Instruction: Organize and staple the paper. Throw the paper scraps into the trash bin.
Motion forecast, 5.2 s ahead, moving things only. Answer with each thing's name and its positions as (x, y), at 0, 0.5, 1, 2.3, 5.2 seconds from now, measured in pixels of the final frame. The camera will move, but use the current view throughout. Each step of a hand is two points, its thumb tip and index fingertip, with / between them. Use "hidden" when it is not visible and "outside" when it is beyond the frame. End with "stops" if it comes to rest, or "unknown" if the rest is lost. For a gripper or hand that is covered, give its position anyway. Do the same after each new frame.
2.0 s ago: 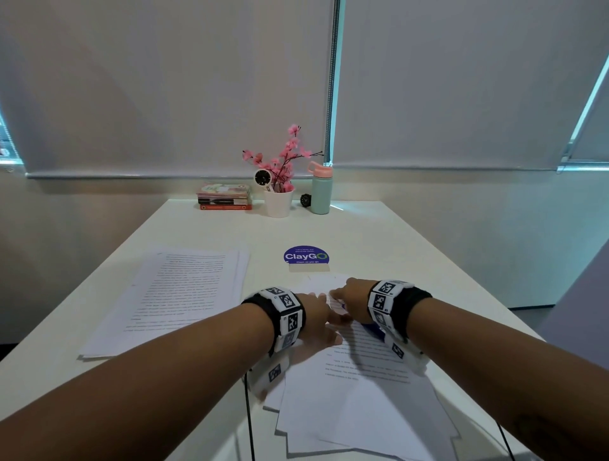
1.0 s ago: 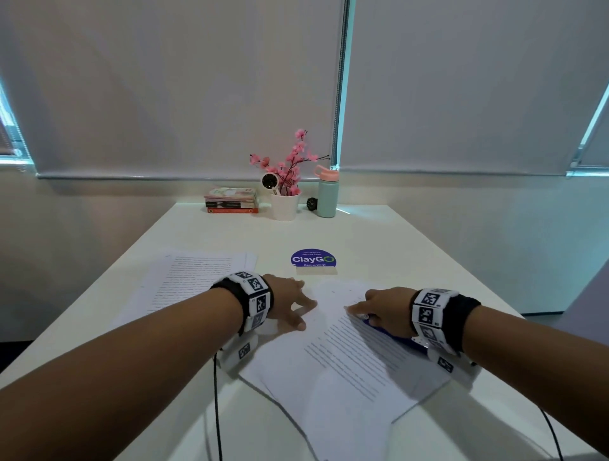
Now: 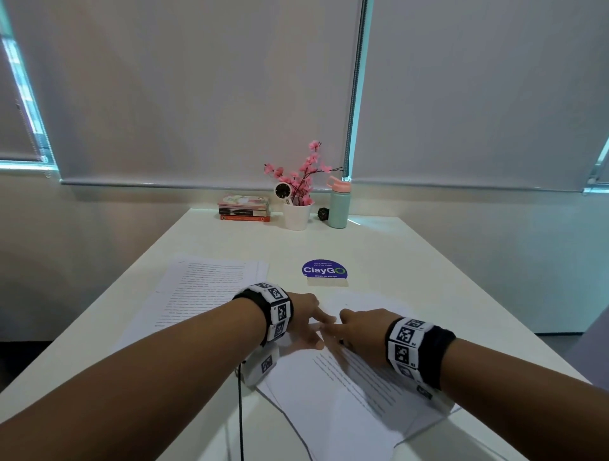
blue stapler: (378, 346) (371, 329) (363, 313) hidden (395, 280)
left hand: (323, 346)/(331, 322) (324, 346)/(330, 325) (338, 314)/(332, 304) (323, 333)/(317, 331) unknown
right hand: (352, 352)/(324, 329) (334, 341)/(311, 327) (363, 314)/(346, 283) (352, 276)/(342, 261) unknown

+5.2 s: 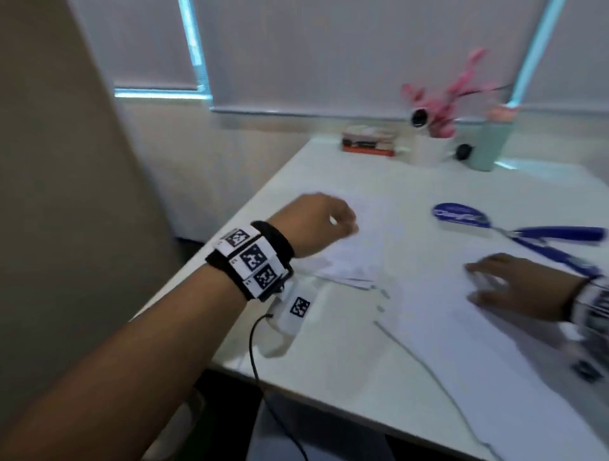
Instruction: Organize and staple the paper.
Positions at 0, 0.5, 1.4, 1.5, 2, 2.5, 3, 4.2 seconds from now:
blue stapler: (557, 243) (557, 243) (557, 243) (557, 243) (557, 243) (557, 243) (557, 243) (532, 235)
set of printed sheets: (495, 352) (484, 341) (492, 288) (492, 289) (496, 290) (507, 273) (516, 222) (452, 263)

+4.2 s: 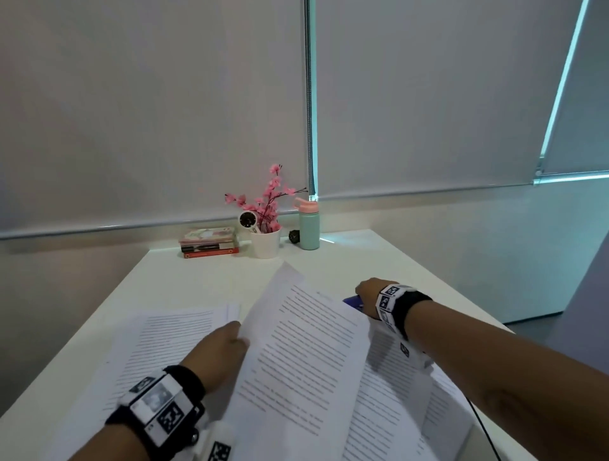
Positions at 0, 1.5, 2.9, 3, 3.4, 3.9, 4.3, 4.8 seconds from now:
blue stapler: (355, 303) (365, 262) (372, 335) (382, 329) (417, 331) (392, 353) (372, 367) (361, 376)
set of printed sheets: (297, 366) (359, 384) (168, 368) (166, 374) (154, 369) stops
set of printed sheets: (385, 404) (385, 404) (385, 404) (385, 404) (370, 422) (382, 420) (376, 456) (363, 459)
left hand: (245, 334)/(242, 347) (305, 337)/(299, 346) (123, 349)/(111, 336) (161, 338)/(152, 318) (327, 403)/(329, 365) (340, 399)/(315, 362) (340, 412)/(331, 366) (336, 416)/(329, 369)
right hand: (356, 305)/(368, 304) (370, 221)/(371, 251) (340, 322)/(355, 314) (355, 313)/(366, 303) (392, 315)/(387, 285) (365, 332)/(352, 327) (339, 348)/(327, 345) (328, 352)/(314, 336)

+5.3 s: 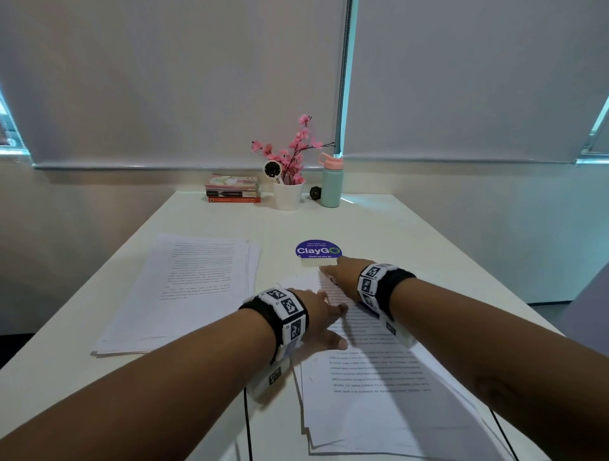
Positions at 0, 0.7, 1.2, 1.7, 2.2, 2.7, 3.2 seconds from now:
blue stapler: (379, 310) (390, 302) (391, 320) (378, 319) (369, 304) (360, 289) (379, 274)
set of printed sheets: (379, 366) (370, 340) (374, 346) (374, 351) (376, 350) (382, 341) (382, 341)
left hand: (348, 342)/(348, 303) (315, 340)/(322, 294) (336, 319)/(335, 283) (335, 320)/(336, 286) (338, 323)/(334, 295) (346, 286)/(340, 293) (339, 287)/(329, 292)
right hand: (337, 283)/(326, 273) (364, 281)/(341, 274) (363, 301)/(337, 305) (351, 307)/(327, 298) (343, 308)/(322, 295) (362, 291)/(341, 261) (386, 273)/(369, 269)

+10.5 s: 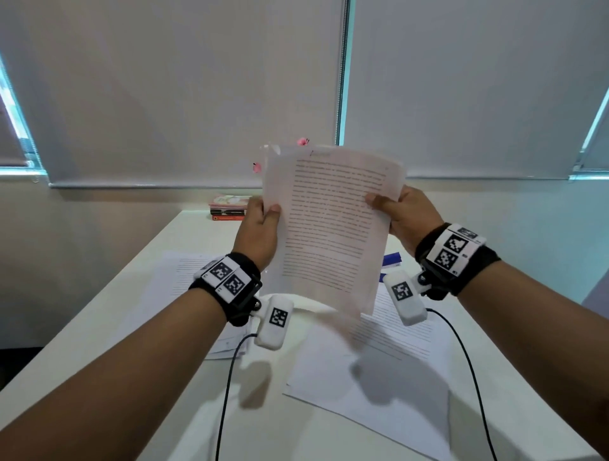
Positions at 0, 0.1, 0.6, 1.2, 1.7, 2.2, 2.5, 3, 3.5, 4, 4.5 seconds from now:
blue stapler: (391, 263) (391, 263) (391, 263) (391, 263) (364, 272) (389, 233) (355, 233) (348, 236) (363, 234) (356, 235) (351, 243)
set of printed sheets: (330, 228) (333, 224) (335, 246) (309, 291) (310, 332) (319, 331) (324, 337) (337, 347) (333, 337) (343, 347) (343, 351)
left hand: (275, 203)/(276, 203) (276, 199)/(277, 198) (279, 226)/(282, 228) (263, 249)/(260, 260) (271, 290)/(262, 298) (279, 287)/(269, 295) (290, 288)/(282, 297) (300, 293)/(294, 302) (296, 292)/(291, 302) (307, 294)/(301, 303) (304, 296)/(299, 305)
right hand: (366, 199)/(364, 192) (370, 195)/(366, 186) (364, 219)/(362, 211) (390, 224)/(387, 226) (367, 273)/(372, 265) (382, 221)/(385, 218) (358, 205)/(355, 217) (352, 204)/(352, 230) (372, 200)/(363, 217) (356, 201)/(360, 229) (355, 208)/(346, 227)

